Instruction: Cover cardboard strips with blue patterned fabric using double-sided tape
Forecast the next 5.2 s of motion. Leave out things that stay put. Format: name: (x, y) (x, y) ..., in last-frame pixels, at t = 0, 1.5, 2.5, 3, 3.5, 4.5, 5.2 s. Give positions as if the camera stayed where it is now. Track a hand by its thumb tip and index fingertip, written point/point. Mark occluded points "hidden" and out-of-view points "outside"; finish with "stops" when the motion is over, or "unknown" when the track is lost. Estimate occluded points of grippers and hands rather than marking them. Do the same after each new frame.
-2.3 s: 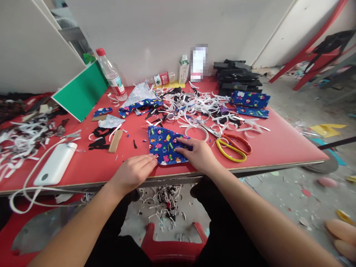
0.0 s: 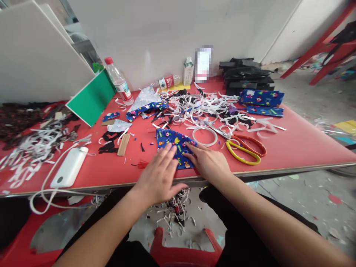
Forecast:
blue patterned fabric piece: (175, 148) (199, 185) (192, 165) (182, 151) (177, 153) (194, 200) (209, 178)
left hand: (183, 184)/(177, 160) (204, 165)/(201, 169) (175, 139)/(171, 143) (182, 156)/(172, 136) (167, 150)/(169, 136) (196, 175)/(192, 186) (209, 187)/(205, 183)
right hand: (185, 153)/(185, 144) (206, 169)/(203, 167) (214, 145)/(213, 136) (210, 154)/(205, 147) (180, 183)/(168, 161) (196, 170)/(195, 174) (205, 163)/(210, 166)

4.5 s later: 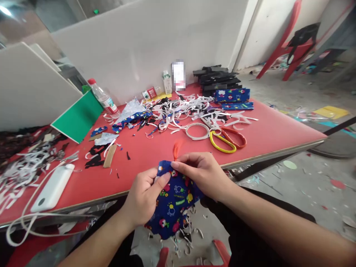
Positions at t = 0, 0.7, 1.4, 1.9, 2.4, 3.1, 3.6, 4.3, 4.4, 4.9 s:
blue patterned fabric piece: (171, 199) (187, 175) (151, 165) (156, 165) (158, 156) (151, 136) (154, 138) (157, 137) (154, 139) (178, 141)
scissors with yellow and red handles: (219, 132) (219, 132) (219, 132) (222, 137) (228, 119) (217, 90) (214, 101) (235, 64) (234, 68) (200, 106)
left hand: (171, 173)/(172, 185) (188, 184)/(188, 182) (154, 159)/(154, 149) (142, 160)/(141, 156) (157, 159)/(153, 153) (151, 145)/(150, 144) (156, 148)/(152, 145) (155, 146)/(136, 128) (156, 147)/(150, 130) (182, 147)/(185, 150)
right hand: (169, 167)/(172, 173) (179, 160)/(187, 163) (208, 147)/(199, 136) (227, 148)/(236, 147) (237, 120)/(234, 113) (229, 101)/(220, 90) (206, 122)/(217, 104) (222, 92)/(234, 69) (218, 97)/(229, 76) (192, 122)/(202, 113)

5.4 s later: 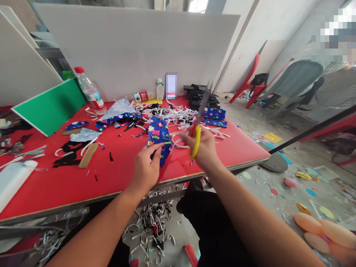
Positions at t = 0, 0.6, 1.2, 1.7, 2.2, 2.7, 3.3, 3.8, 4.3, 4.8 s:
blue patterned fabric piece: (159, 139) (130, 139) (111, 134) (122, 138) (122, 139) (120, 140) (117, 143) (120, 147) (120, 148) (124, 149)
scissors with yellow and red handles: (196, 128) (201, 136) (175, 176) (170, 176) (175, 179) (172, 177) (173, 173) (176, 174) stops
left hand: (162, 148)/(165, 143) (141, 139)/(137, 140) (130, 137)/(123, 139) (138, 143)/(134, 138) (136, 143)/(133, 140) (134, 144)/(130, 138) (137, 148)/(131, 141) (140, 150)/(131, 140) (139, 148)/(130, 143) (142, 152)/(135, 147)
right hand: (178, 130)/(187, 131) (190, 148)/(204, 147) (185, 182)/(174, 194) (167, 193)/(172, 191) (168, 206)/(179, 187) (165, 195)/(176, 187) (165, 188)/(178, 184) (169, 189)/(179, 186) (169, 190)/(181, 192) (167, 192)/(177, 189)

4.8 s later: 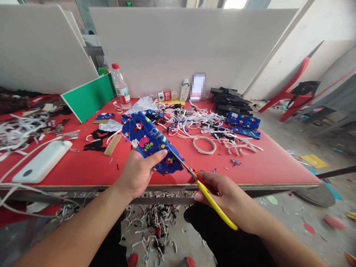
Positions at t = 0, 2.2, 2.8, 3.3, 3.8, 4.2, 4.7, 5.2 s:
blue patterned fabric piece: (151, 142) (162, 165) (161, 166) (167, 172) (166, 169) (163, 157) (193, 156) (164, 164)
scissors with yellow and red handles: (197, 179) (186, 178) (188, 179) (189, 177) (191, 161) (197, 153) (224, 147) (219, 166)
large pale-backed fabric offcut: hidden hidden hidden hidden (171, 141) (181, 144) stops
left hand: (170, 149)/(161, 142) (165, 145)/(166, 147) (159, 145)/(163, 150) (166, 149)/(170, 151) (166, 146)/(168, 145) (161, 133)/(161, 137) (167, 163)/(184, 151) (175, 155)/(172, 155)
right hand: (188, 195)/(198, 194) (178, 190)/(184, 190) (179, 191)/(184, 191) (180, 189)/(186, 187) (185, 168)/(191, 174) (191, 161)/(203, 160) (199, 151)/(206, 154) unknown

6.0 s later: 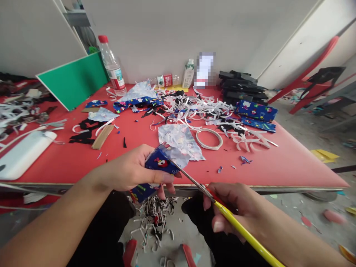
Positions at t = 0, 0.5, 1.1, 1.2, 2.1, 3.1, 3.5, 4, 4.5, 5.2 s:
blue patterned fabric piece: (156, 169) (151, 173) (152, 182) (153, 182) (156, 185) (165, 151) (186, 161) (159, 143) (143, 125) (140, 129)
scissors with yellow and red handles: (215, 202) (212, 202) (204, 199) (204, 200) (200, 199) (216, 162) (226, 152) (200, 167) (195, 176) (192, 178)
small pale-backed fabric scrap: (176, 156) (172, 153) (176, 160) (177, 161) (172, 167) stops
left hand: (177, 181)/(170, 179) (174, 173)/(165, 182) (179, 176)/(172, 189) (180, 177)/(174, 190) (183, 181)/(186, 193) (176, 165)/(196, 156) (189, 173)/(192, 148) (168, 132)/(160, 132) (162, 129)/(156, 129) (155, 125)/(152, 126)
right hand: (200, 218)/(208, 214) (195, 218)/(204, 215) (189, 214)/(199, 213) (190, 214)/(199, 212) (187, 213)/(193, 212) (189, 179)/(196, 169) (198, 158)/(203, 153) (184, 178)/(196, 175) (181, 187)/(198, 186) (181, 186)/(198, 191)

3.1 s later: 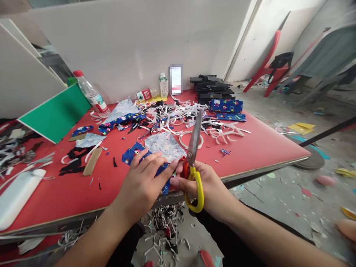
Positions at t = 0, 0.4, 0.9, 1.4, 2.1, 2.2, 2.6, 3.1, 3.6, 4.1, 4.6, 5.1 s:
blue patterned fabric piece: (147, 165) (169, 169) (142, 159) (123, 147) (121, 151) (120, 152) (121, 153) (129, 156) (132, 157) (138, 161) (143, 169) (143, 179)
scissors with yellow and red handles: (191, 165) (198, 153) (182, 172) (181, 180) (180, 182) (180, 182) (180, 181) (179, 182) (177, 182) (179, 179) (176, 180) (173, 183)
left hand: (161, 175)/(177, 162) (174, 179)/(172, 156) (145, 149)/(141, 148) (139, 148)/(136, 147) (131, 146)/(132, 145) (129, 147)/(131, 146) (126, 147)/(131, 147) (133, 150)/(136, 149) (139, 153)/(142, 152) (144, 155)/(146, 153) (139, 152)/(146, 153) (135, 153)/(143, 151)
right hand: (168, 186)/(178, 175) (175, 165)/(182, 158) (169, 185)/(182, 179) (171, 194)/(187, 188) (171, 192)/(188, 194) (170, 194)/(189, 195) (169, 192)/(191, 196) (168, 193)/(186, 195) (164, 194)/(185, 194) (167, 188)/(189, 192) (165, 192)/(178, 194) (163, 195)/(178, 194)

